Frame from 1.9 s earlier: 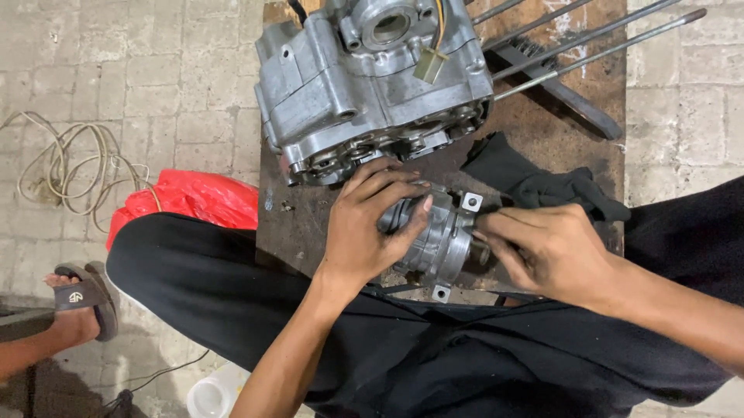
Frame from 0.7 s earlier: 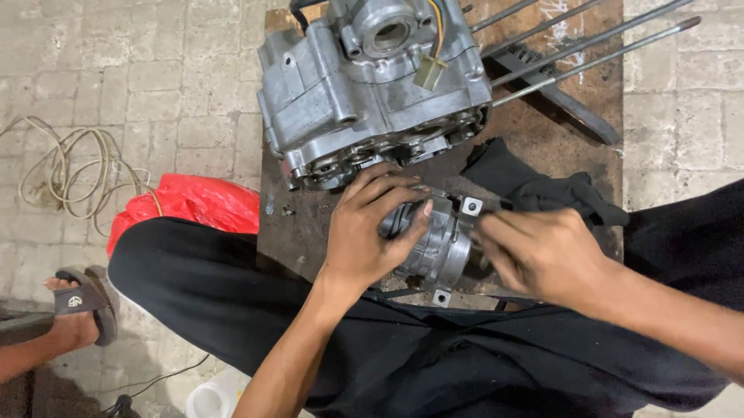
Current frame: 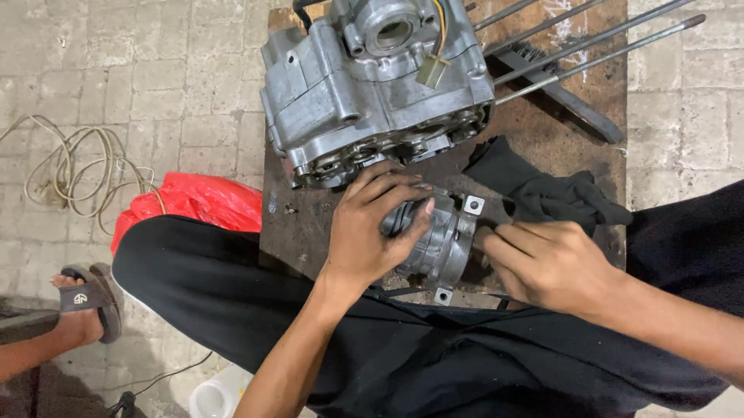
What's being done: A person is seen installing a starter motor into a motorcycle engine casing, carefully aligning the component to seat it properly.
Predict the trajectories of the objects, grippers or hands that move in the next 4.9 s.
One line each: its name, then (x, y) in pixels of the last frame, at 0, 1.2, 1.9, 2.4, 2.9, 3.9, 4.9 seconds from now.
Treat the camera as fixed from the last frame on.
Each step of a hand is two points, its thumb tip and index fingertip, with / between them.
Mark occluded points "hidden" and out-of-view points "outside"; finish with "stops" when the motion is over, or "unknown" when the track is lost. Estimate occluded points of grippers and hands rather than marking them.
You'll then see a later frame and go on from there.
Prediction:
silver cylindrical motor housing: (428, 240) (428, 241) (429, 241) (428, 240) (426, 240) (429, 245) (444, 232)
thin flat metal blade: hidden (476, 197) (489, 207) hidden hidden (481, 195) (495, 201)
left hand: (427, 203)/(430, 196) (429, 204)/(430, 196) (432, 208)/(429, 196) (430, 207)/(429, 194) (430, 206)/(429, 195) (431, 331)/(446, 203) (417, 274)/(457, 178)
right hand: (494, 248)/(489, 250) (497, 234)/(493, 235) (498, 224)/(499, 230) (488, 288)/(474, 287) (487, 289)/(478, 287) (507, 220)/(504, 212) (504, 212)/(496, 213)

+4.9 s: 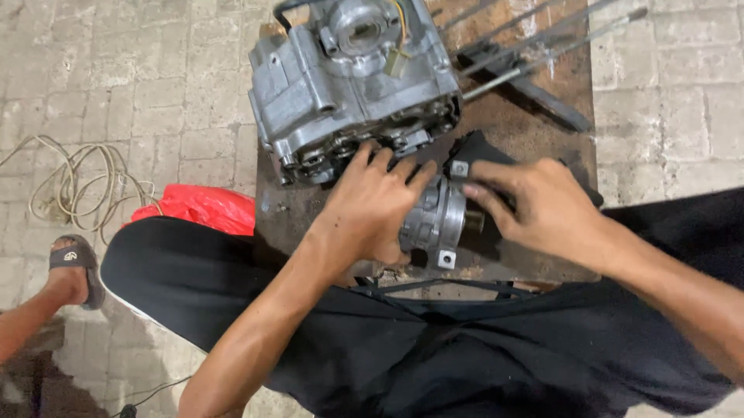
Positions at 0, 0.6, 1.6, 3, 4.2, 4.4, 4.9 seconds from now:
thin flat metal blade: (465, 181) (472, 192) (463, 203) (464, 203) hidden hidden (460, 222)
left hand: (400, 257)/(432, 164) (405, 269)/(423, 169) (413, 263)/(421, 172) (415, 259)/(422, 158) (404, 271)/(430, 164) stops
right hand: (473, 190)/(468, 193) (478, 201)/(476, 199) (468, 205)/(469, 211) (474, 209)/(472, 219) (494, 219)/(469, 231) (488, 232)/(464, 245) (479, 245)/(469, 242)

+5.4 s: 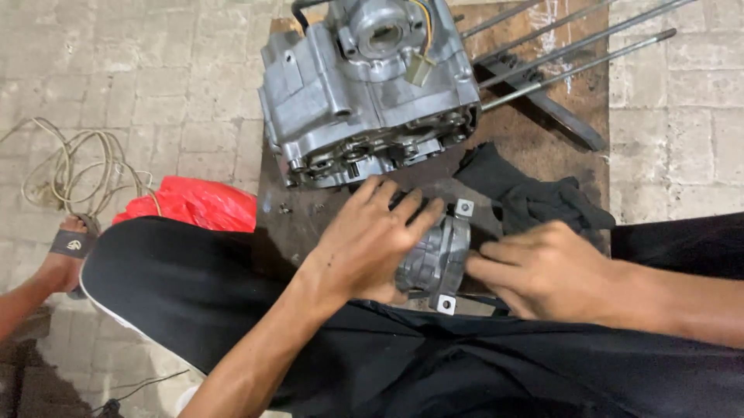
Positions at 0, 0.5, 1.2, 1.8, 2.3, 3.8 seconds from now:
silver cylindrical motor housing: (424, 252) (424, 253) (424, 248) (425, 242) (425, 254) (417, 207)
thin flat metal blade: hidden hidden hidden hidden (480, 236) (481, 213)
left hand: (405, 302)/(439, 199) (406, 303)/(440, 200) (403, 298)/(438, 196) (405, 296)/(440, 189) (413, 307)/(437, 201) (433, 234)/(426, 223)
right hand: (488, 272)/(470, 266) (492, 281)/(480, 283) (511, 278)/(485, 282) (520, 252)/(497, 270) (502, 241)/(498, 242) (504, 223)/(496, 217)

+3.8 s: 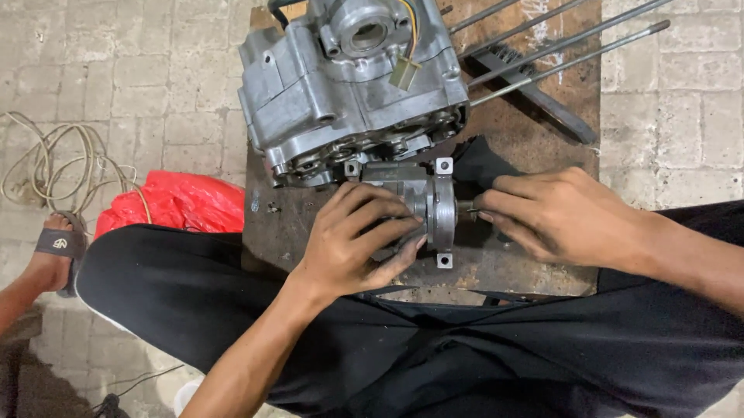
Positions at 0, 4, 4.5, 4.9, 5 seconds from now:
right hand: (495, 219)/(487, 214) (500, 219)/(496, 212) (509, 223)/(501, 211) (494, 218)/(474, 210) (487, 225)/(470, 217)

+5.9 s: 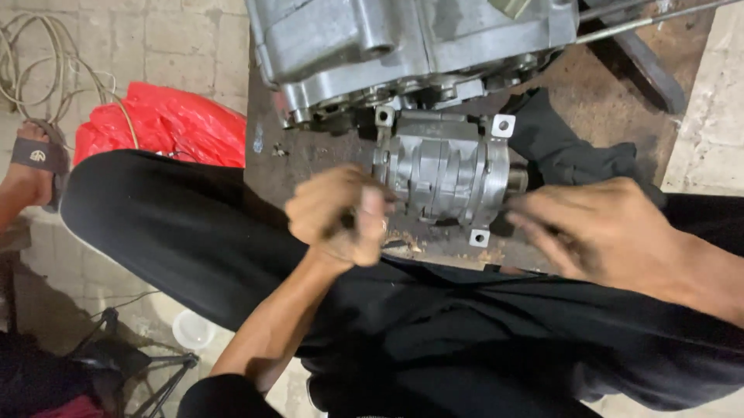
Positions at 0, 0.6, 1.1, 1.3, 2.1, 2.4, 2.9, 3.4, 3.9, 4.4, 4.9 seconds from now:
silver cylindrical motor housing: (442, 174) (439, 180) (451, 174) (452, 169) (432, 171) (434, 177) (420, 178) (415, 177) (421, 179) (419, 179) (434, 178)
thin flat metal blade: (502, 209) (499, 163) (457, 151) (455, 160) (422, 180) (409, 187) (502, 140) (551, 173) (573, 163) (546, 174) (548, 132)
left hand: (367, 189)/(380, 203) (360, 179)/(360, 179) (371, 193)/(367, 201) (371, 195)/(370, 198) (368, 185)/(369, 197) (373, 177)/(373, 187) (373, 192)/(365, 187) (359, 189)/(357, 178) (365, 193)/(363, 194) (362, 195)/(362, 190) (465, 261)/(485, 225)
right hand: (523, 218)/(520, 211) (507, 164)/(515, 161) (467, 160)/(460, 118) (467, 170)/(460, 109) (430, 211)/(424, 187) (420, 203)/(414, 189) (503, 154)/(513, 139) (539, 189)/(527, 185) (556, 177)/(537, 161) (544, 190)/(538, 185) (561, 149)/(557, 147)

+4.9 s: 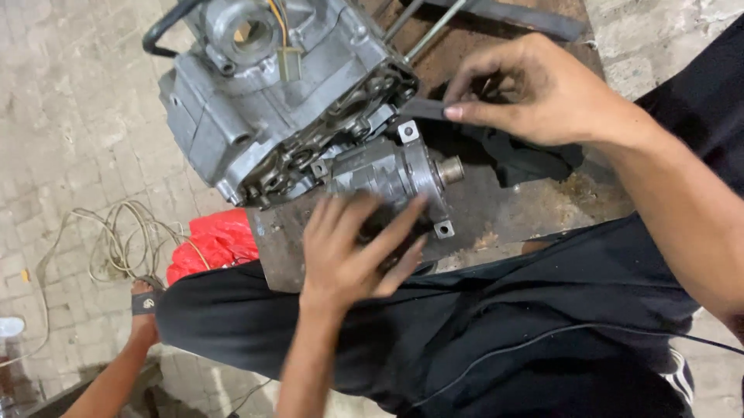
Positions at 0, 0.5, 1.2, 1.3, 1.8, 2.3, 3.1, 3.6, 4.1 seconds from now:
silver cylindrical motor housing: (381, 186) (387, 178) (376, 188) (373, 194) (370, 195) (372, 191) (362, 226) (371, 211) (371, 191)
thin flat metal blade: (430, 109) (434, 92) (454, 152) (449, 152) (450, 130) (425, 134) (416, 149) (404, 118) (403, 108)
left hand: (416, 241)/(413, 204) (452, 201)/(434, 191) (318, 203)/(308, 194) (308, 205)/(302, 195) (303, 208)/(310, 184) (302, 204)/(311, 179) (291, 236)/(306, 220) (386, 165)/(383, 148) (368, 162)/(373, 125)
right hand: (446, 116)/(447, 116) (443, 97)/(445, 95) (458, 173)/(453, 166) (453, 174)/(459, 170) (448, 137)/(462, 150) (430, 140)/(432, 151) (423, 148)/(440, 154) (409, 128)/(403, 128) (411, 114)/(404, 107)

